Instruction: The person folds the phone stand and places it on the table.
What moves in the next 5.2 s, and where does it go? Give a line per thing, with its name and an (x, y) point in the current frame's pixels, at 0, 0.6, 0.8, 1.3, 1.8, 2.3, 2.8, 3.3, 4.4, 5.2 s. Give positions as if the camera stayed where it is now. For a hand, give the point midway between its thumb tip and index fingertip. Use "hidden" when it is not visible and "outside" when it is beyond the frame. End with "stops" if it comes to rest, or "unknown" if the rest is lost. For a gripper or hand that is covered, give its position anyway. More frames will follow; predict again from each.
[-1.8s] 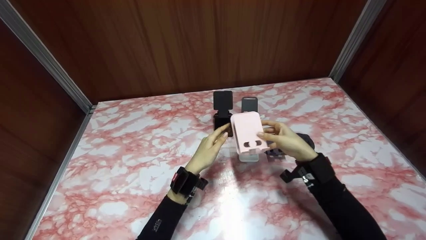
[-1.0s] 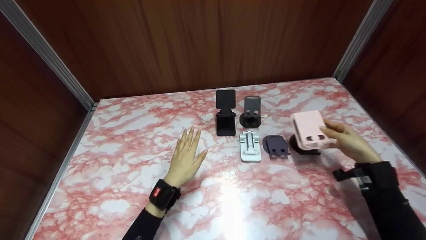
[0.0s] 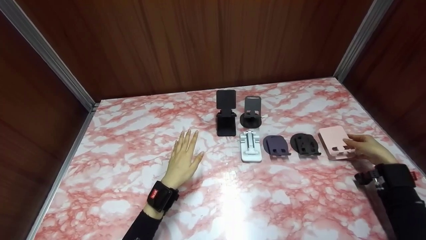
grey phone stand with round base: (252, 112) (252, 112) (252, 112) (252, 112) (252, 112) (252, 112) (252, 112) (249, 115) (251, 112) (238, 124)
right hand: (348, 135) (347, 135) (344, 133) (326, 119) (296, 110) (273, 104) (263, 105) (260, 110) (264, 106) (252, 119)

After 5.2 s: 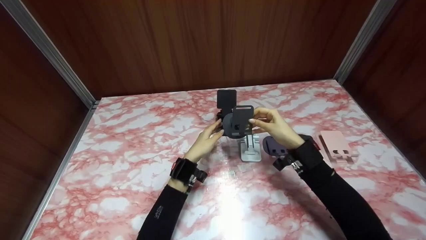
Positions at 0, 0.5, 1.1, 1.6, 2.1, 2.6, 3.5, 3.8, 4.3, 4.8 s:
grey phone stand with round base: (239, 122) (237, 126) (237, 127) (238, 126) (242, 129) (242, 133) (243, 128) stops
right hand: (252, 119) (250, 123) (253, 125) (254, 126) (256, 128) (252, 133) (252, 120) stops

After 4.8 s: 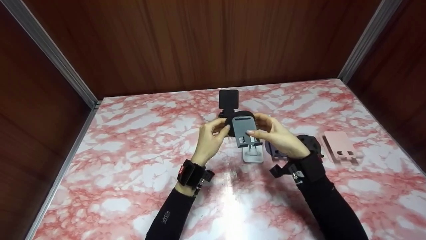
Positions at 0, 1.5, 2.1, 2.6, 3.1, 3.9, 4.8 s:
grey phone stand with round base: (244, 129) (241, 131) (241, 131) (241, 132) (240, 133) (236, 131) (230, 142)
left hand: (235, 123) (238, 128) (239, 130) (238, 130) (237, 133) (233, 129) (229, 137)
right hand: (251, 122) (247, 126) (248, 128) (247, 128) (246, 129) (246, 127) (259, 117)

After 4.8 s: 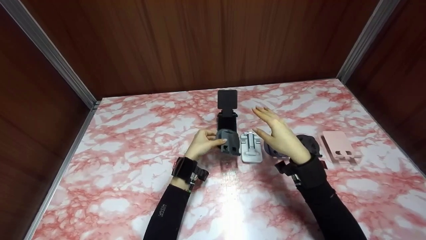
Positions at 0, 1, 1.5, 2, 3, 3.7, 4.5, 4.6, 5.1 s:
grey phone stand with round base: (228, 142) (227, 149) (226, 151) stops
left hand: (228, 137) (226, 140) (223, 139) (218, 128) (221, 107) (223, 97) (226, 101) (226, 100) (227, 95)

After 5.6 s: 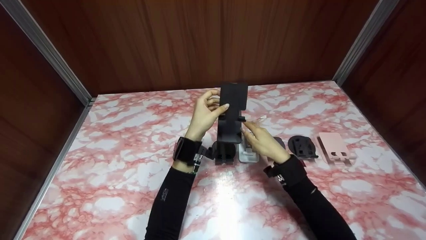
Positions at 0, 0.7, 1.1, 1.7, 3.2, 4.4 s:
black rectangular phone stand: (232, 113) (224, 122) (221, 124) (223, 124) (223, 125) (230, 125)
left hand: (230, 98) (221, 107) (217, 112) (219, 113) (217, 109) (222, 115)
right hand: (246, 123) (231, 136) (231, 139) (232, 138) (232, 138) (240, 125)

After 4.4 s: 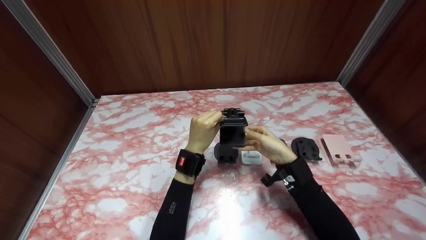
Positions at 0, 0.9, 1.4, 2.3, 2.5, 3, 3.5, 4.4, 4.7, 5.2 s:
black rectangular phone stand: (233, 127) (234, 124) (233, 125) (231, 123) (231, 123) (232, 122) (232, 122) (232, 122) (233, 121) (212, 122)
left hand: (224, 117) (227, 119) (224, 117) (224, 124) (224, 123) (226, 126) (226, 128) (226, 131) (227, 130) (206, 130)
right hand: (242, 127) (244, 122) (242, 126) (242, 128) (242, 129) (244, 129) (244, 129) (242, 131) (243, 129) (253, 134)

